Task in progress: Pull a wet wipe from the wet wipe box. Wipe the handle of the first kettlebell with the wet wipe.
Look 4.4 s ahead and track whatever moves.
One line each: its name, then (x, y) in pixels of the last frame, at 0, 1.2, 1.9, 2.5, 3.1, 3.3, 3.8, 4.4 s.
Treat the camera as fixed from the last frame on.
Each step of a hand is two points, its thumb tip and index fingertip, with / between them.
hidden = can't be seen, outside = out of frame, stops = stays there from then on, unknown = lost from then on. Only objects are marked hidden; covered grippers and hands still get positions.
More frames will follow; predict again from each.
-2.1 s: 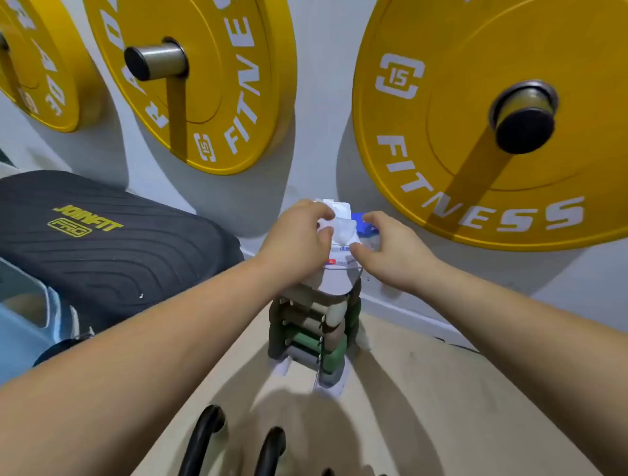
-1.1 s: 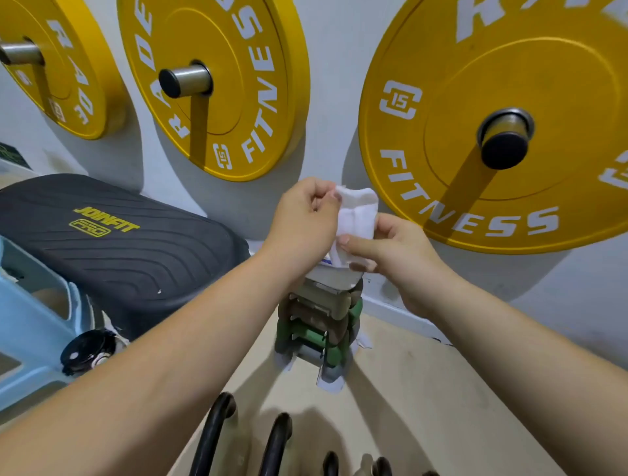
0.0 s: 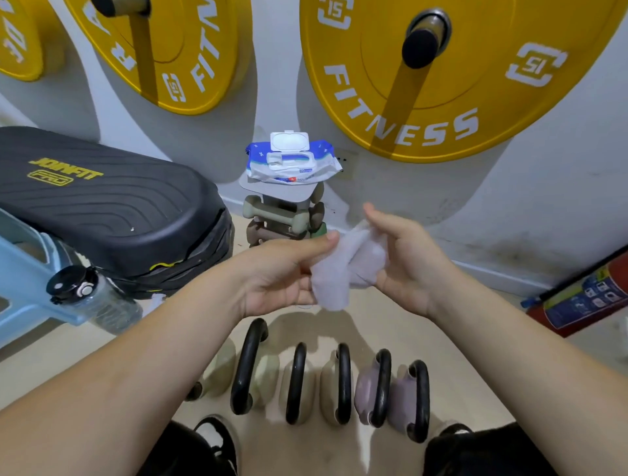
white wet wipe: (347, 263) (321, 292) (358, 249) (167, 290) (185, 322) (192, 328) (196, 323) (201, 316)
left hand: (342, 246)/(348, 257) (336, 251)/(325, 256) (352, 237)/(355, 231) (164, 251)/(178, 264) (206, 327)/(205, 323) (206, 350)/(202, 327) (207, 320)/(200, 320) (205, 318)/(201, 319)
right hand: (353, 225)/(343, 232) (341, 254)/(332, 258) (378, 212)/(360, 231) (256, 261)/(261, 279) (211, 314)/(195, 321) (219, 311)/(199, 307) stops

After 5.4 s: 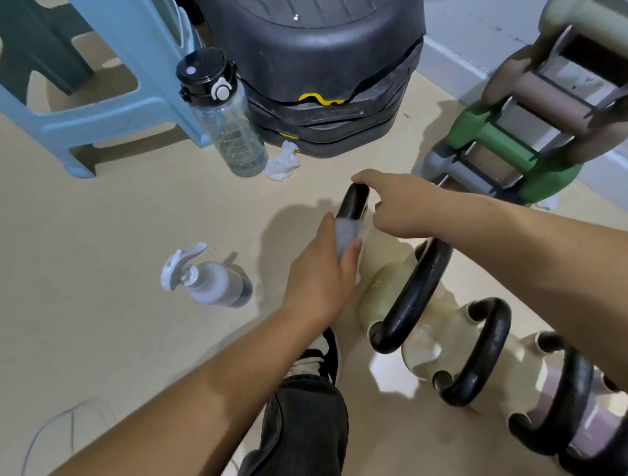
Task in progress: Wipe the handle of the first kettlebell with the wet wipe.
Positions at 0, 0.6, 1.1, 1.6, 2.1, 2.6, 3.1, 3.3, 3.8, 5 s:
white wet wipe: (348, 236) (343, 254) (361, 201) (350, 228) (338, 259) (356, 259) (362, 232) (348, 193) hidden (356, 242)
left hand: (357, 233)/(341, 221) (352, 254)/(326, 219) (360, 217)/(347, 185) (364, 207)/(356, 180) (346, 269)/(329, 224) (346, 206)/(356, 224) (367, 187)/(363, 200) (354, 232)/(361, 187) (372, 213)/(377, 209) (357, 214)/(352, 223)
right hand: (379, 206)/(355, 177) (383, 206)/(356, 169) (394, 203)/(357, 171) (402, 215)/(367, 186) (369, 184)/(379, 208) (357, 192)/(381, 211) (378, 191)/(375, 208) (398, 198)/(367, 190) (415, 201)/(394, 193) (371, 188)/(377, 200)

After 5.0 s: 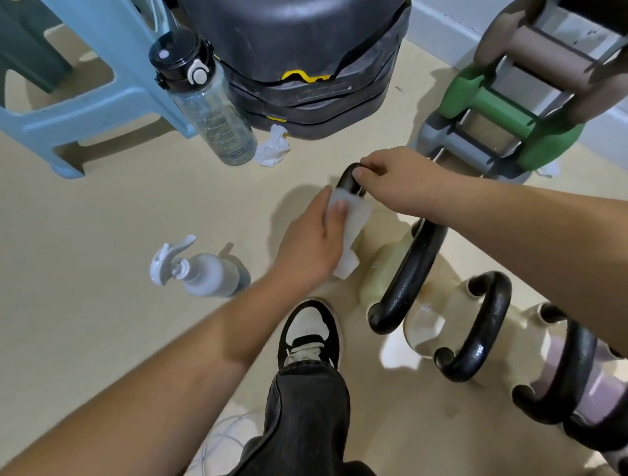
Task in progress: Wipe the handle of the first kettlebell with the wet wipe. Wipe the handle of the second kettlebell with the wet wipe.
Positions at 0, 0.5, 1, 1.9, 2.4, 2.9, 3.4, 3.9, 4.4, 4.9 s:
white wet wipe: (348, 224) (348, 210) (375, 182) (437, 238) (433, 249) (442, 242) (418, 259) (411, 267) (411, 273) (408, 275)
left hand: (347, 194)/(344, 204) (348, 223)/(338, 177) (360, 190)/(350, 137) (437, 254)/(435, 212) (434, 271)/(419, 229) (447, 228)/(436, 215) (436, 237)/(426, 231) (417, 254)/(416, 255) (413, 273)/(403, 250) (411, 293)/(399, 248)
right hand: (360, 166)/(368, 178) (379, 167)/(373, 183) (384, 173)/(379, 190) (438, 214)/(425, 212) (439, 209)/(428, 215) (441, 211)/(422, 214) (419, 203)/(417, 223) (420, 206)/(419, 230) (424, 199)/(425, 208) (425, 181)/(444, 218)

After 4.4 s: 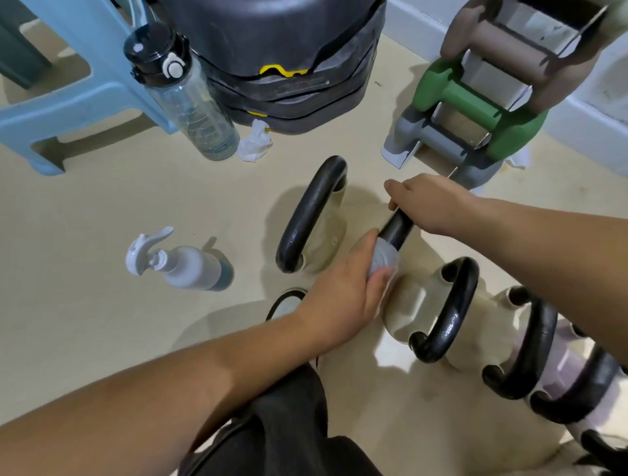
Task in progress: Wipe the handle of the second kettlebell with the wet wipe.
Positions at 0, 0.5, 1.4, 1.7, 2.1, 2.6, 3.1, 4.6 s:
white wet wipe: (384, 259) (381, 261) (392, 191) (367, 228) (339, 181) (305, 242) (310, 225) (305, 248)
left hand: (385, 258)/(377, 238) (383, 278)/(373, 235) (421, 210)/(418, 206) (348, 224)/(351, 202) (326, 199)/(313, 154) (302, 255)/(282, 218) (297, 186)/(316, 213) (306, 255)/(286, 222)
right hand: (398, 189)/(400, 198) (399, 170)/(417, 207) (417, 153)/(415, 194) (347, 141)/(362, 172) (337, 151)/(339, 166) (329, 162)/(333, 158) (324, 165)/(330, 159) (308, 178)/(331, 154)

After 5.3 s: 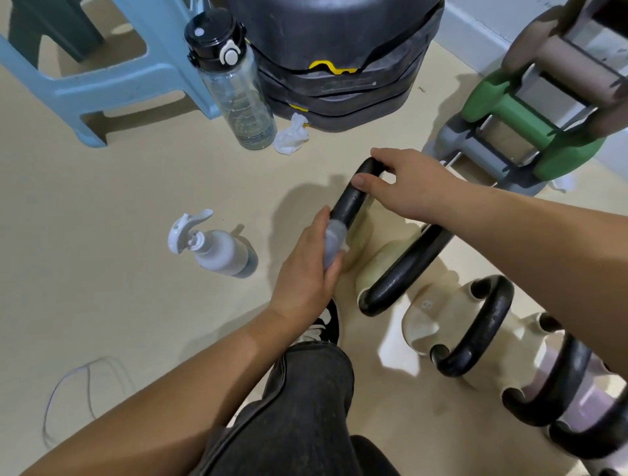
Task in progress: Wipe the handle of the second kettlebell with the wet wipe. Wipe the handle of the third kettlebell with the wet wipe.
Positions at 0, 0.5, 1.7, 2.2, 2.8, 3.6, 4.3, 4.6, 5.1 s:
white wet wipe: (335, 239) (337, 239) (350, 209) (345, 215) (344, 231) (364, 208) (455, 205) (415, 280) (412, 271)
left hand: (344, 249)/(326, 207) (345, 244)/(324, 204) (359, 218)/(347, 189) (346, 179)/(347, 201) (325, 197)/(349, 224) (353, 173)/(349, 197) (439, 250)/(477, 211) (415, 290)/(423, 236) (422, 267)/(418, 217)
right hand: (354, 177)/(376, 174) (355, 173)/(372, 150) (401, 157)/(404, 182) (390, 145)/(404, 173) (395, 149)/(403, 177) (425, 155)/(438, 181) (448, 187)/(440, 203) (440, 202)/(447, 228) (435, 214)/(441, 213)

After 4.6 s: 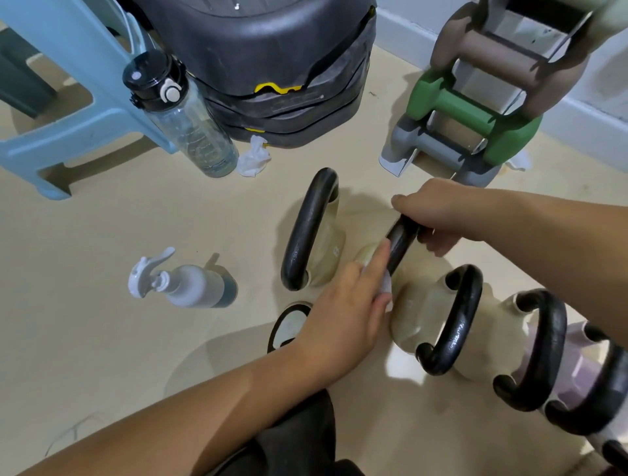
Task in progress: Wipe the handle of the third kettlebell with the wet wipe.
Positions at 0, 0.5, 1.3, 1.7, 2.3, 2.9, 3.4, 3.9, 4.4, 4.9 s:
white wet wipe: (384, 285) (380, 276) (389, 228) (394, 205) (406, 182) (478, 243) (503, 266) (491, 272) (478, 277) (468, 281)
left hand: (385, 295)/(384, 240) (389, 271)/(377, 222) (406, 214)/(407, 212) (385, 268)/(395, 235) (412, 208)/(412, 197) (423, 259)/(453, 246) (491, 300)/(507, 288) unknown
right hand: (398, 203)/(410, 226) (396, 215)/(401, 213) (420, 164)/(413, 206) (400, 168)/(396, 202) (414, 161)/(400, 200) (469, 157)/(444, 198) (497, 235)/(474, 243) (520, 237)/(501, 242) (487, 255)/(473, 248) (487, 274)/(474, 262)

